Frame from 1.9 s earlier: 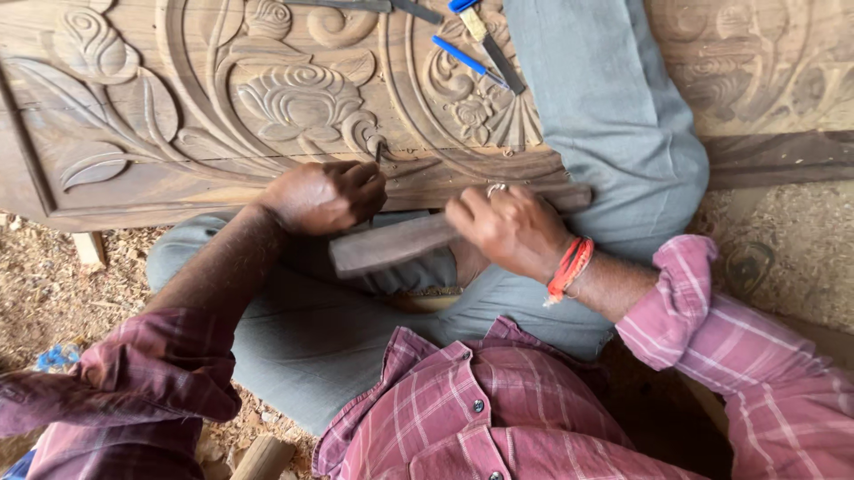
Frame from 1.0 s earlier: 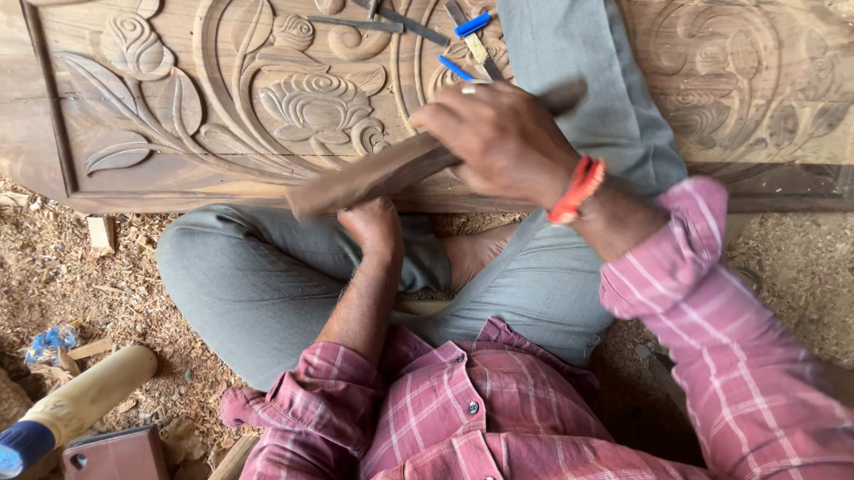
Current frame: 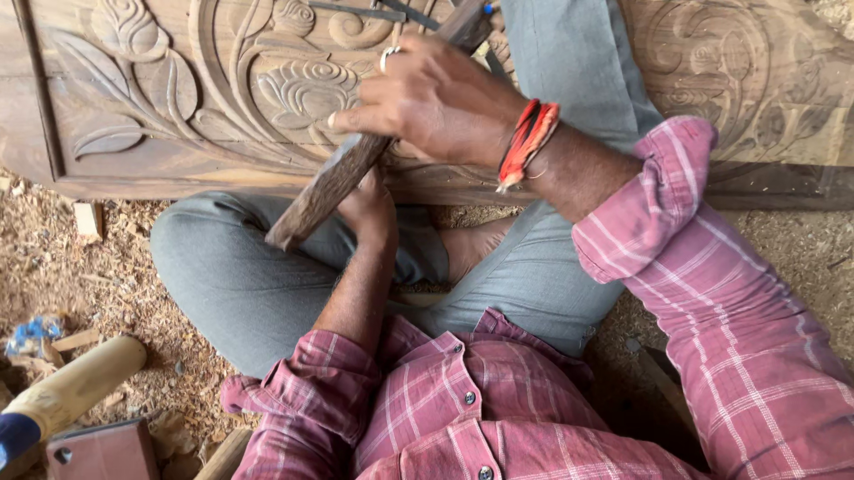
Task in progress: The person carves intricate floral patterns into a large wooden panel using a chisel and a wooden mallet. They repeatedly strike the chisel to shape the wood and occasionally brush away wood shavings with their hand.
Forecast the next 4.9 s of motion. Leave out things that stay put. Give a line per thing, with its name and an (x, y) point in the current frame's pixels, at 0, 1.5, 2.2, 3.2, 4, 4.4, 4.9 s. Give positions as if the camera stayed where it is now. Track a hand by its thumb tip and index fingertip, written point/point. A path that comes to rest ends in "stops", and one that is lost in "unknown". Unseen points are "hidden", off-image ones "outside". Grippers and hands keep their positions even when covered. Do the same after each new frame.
dark wooden mallet stick: (383, 123) (369, 109) (413, 78) (512, 82) (522, 87) (507, 89) (467, 67)
thin metal chisel: hidden (362, 137) (379, 120) (391, 136) (385, 105) stops
left hand: (370, 163)/(362, 159) (370, 128)/(365, 129) (383, 118)/(380, 118) (402, 137)/(395, 124) (392, 120)/(383, 100) (397, 118)/(387, 108) (393, 122)/(384, 113)
right hand: (383, 128)/(344, 121) (394, 135)/(334, 76) (434, 121)/(403, 28) (495, 127)/(515, 64) (505, 116)/(505, 82) (485, 120)/(492, 68) (451, 102)/(458, 11)

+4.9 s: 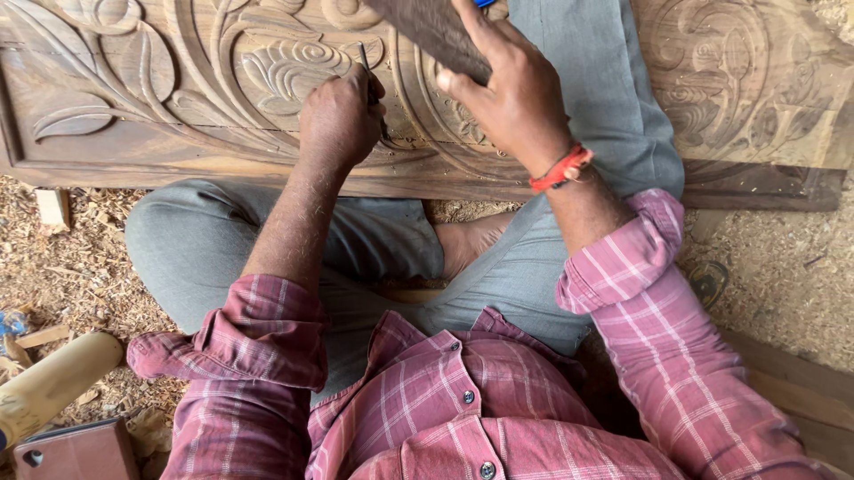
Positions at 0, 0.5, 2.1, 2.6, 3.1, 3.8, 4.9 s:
dark wooden mallet stick: (460, 47) (437, 48) (385, 19) (412, 32) (391, 22) (401, 36) (478, 88)
thin metal chisel: (372, 91) (369, 94) (354, 96) (351, 104) (348, 99) (346, 115) (381, 75)
left hand: (380, 106)/(370, 95) (377, 103)/(364, 94) (363, 106)/(355, 98) (362, 106)/(351, 101) (364, 112)/(355, 103) (369, 117)/(351, 115) (384, 79)/(383, 67)
right hand: (443, 83)/outside (437, 77)/outside (414, 37)/outside (407, 46)/(363, 2) (413, 39)/outside (373, 45)/(327, 11) (465, 121)/(470, 106)

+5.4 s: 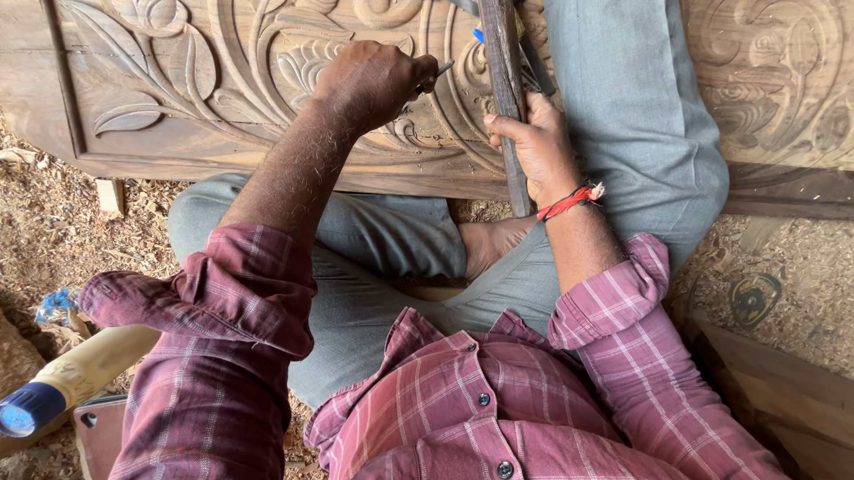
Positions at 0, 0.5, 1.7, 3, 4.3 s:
dark wooden mallet stick: (507, 93) (515, 97) (502, 110) (512, 109) (517, 66)
thin metal chisel: (422, 85) (430, 94) (443, 88) (429, 76) (420, 61)
left hand: (420, 85)/(422, 73) (425, 95)/(441, 87) (416, 86)/(417, 91) (426, 75)/(426, 75) (418, 74)/(402, 69)
right hand: (488, 119)/(496, 100) (490, 116)/(507, 101) (477, 137)/(513, 91) (490, 130)/(531, 75) (502, 89)/outside

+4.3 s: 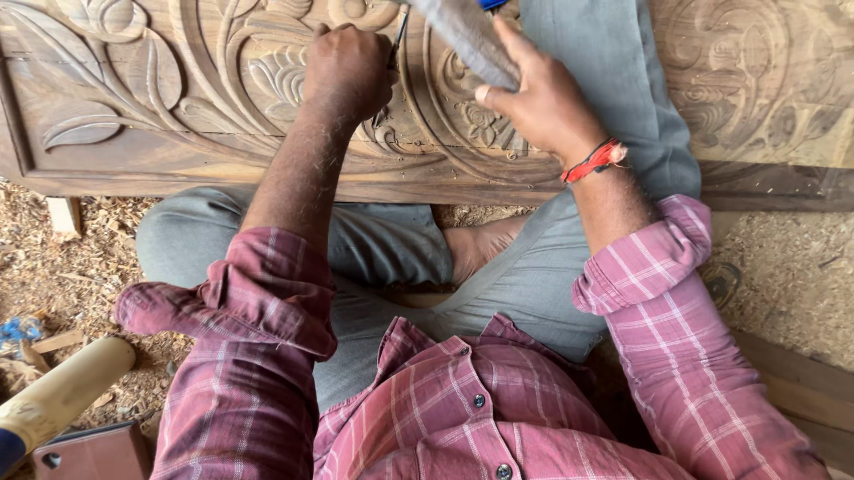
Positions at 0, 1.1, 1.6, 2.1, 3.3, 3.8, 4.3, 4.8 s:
dark wooden mallet stick: (491, 64) (450, 27) (475, 61) (499, 120) (423, 110) (319, 94) (302, 109) (336, 93)
thin metal chisel: (392, 60) (371, 67) (368, 125) (341, 144) (328, 145) (339, 129) stops
left hand: (391, 73)/(373, 68) (356, 65)/(356, 82) (356, 114)/(352, 121) (337, 132)/(341, 146) (329, 133)/(322, 118) (332, 124)/(333, 131) (338, 122)/(347, 139) (345, 117)/(358, 141)
right hand: (477, 88)/outside (447, 62)/outside (468, 106)/(471, 8) (483, 152)/(497, 96) (412, 155)/(417, 62) (327, 89)/(277, 89) (316, 98)/(249, 97) (326, 97)/(269, 97)

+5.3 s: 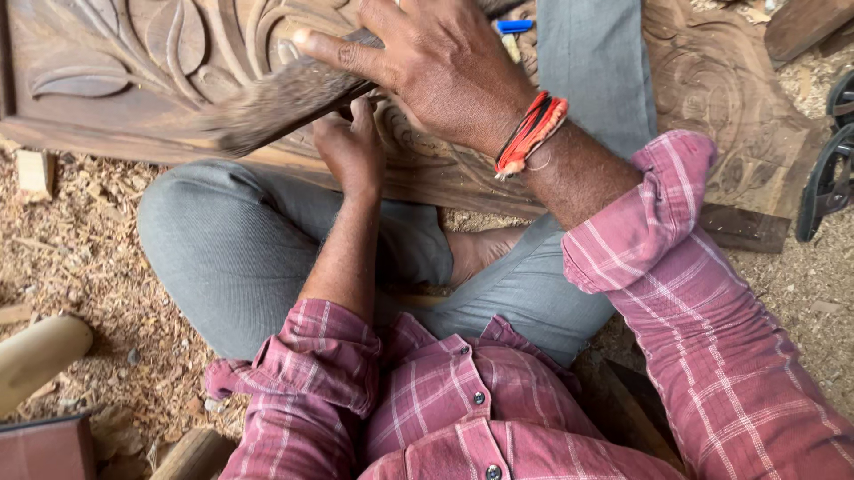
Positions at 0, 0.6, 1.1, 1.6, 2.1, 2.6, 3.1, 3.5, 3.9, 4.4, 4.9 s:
dark wooden mallet stick: (367, 64) (385, 57) (405, 52) (432, 33) (580, 71) (606, 82) (641, 44) (677, 83) outside (674, 320) (711, 300)
thin metal chisel: (347, 109) (352, 103) (355, 101) (349, 75) (30, 153) (95, 261) outside outside outside outside outside
left hand: (360, 98)/(356, 112) (366, 92)/(360, 97) (371, 85)/(361, 105) (369, 67)/(362, 62) (46, 131)/(6, 63) (120, 235)/(130, 215) outside outside outside outside outside
right hand: (390, 63)/(318, 44) (403, 52)/(339, 34) (418, 50)/(358, 22) (461, 61)/outside (589, 128)/(587, 118) (632, 176)/(633, 160) (697, 168)/(692, 140) (739, 201)/(714, 163) outside outside outside

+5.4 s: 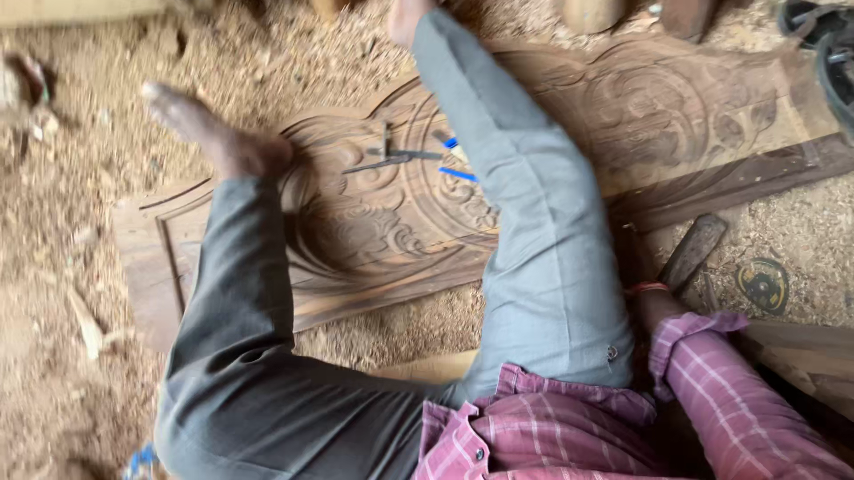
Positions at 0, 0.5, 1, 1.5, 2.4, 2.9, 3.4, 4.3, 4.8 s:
dark wooden mallet stick: (678, 271) (678, 271) (626, 314) (614, 293) (392, 214) (390, 222) (392, 212) (393, 222) (391, 204)
thin metal chisel: (109, 363) (67, 411) (350, 230) (400, 232) (412, 231) (411, 231) (406, 229) (400, 227) (395, 226)
left hand: (249, 85)/(260, 105) (52, 291)/(67, 267) (345, 225)/(344, 202) (401, 232)/(406, 227) (400, 235)/(412, 231) (401, 236)/(412, 232) (398, 238)/(404, 233) (394, 235)/(401, 231) (393, 234)/(395, 231)
right hand: (589, 216)/(586, 208) (648, 267)/(678, 273) (637, 294)/(647, 313) (632, 281)/(637, 288) (445, 252)/(458, 212) (439, 262)/(450, 215) (443, 253)/(457, 204) (438, 261)/(447, 210) (436, 251)/(455, 198)

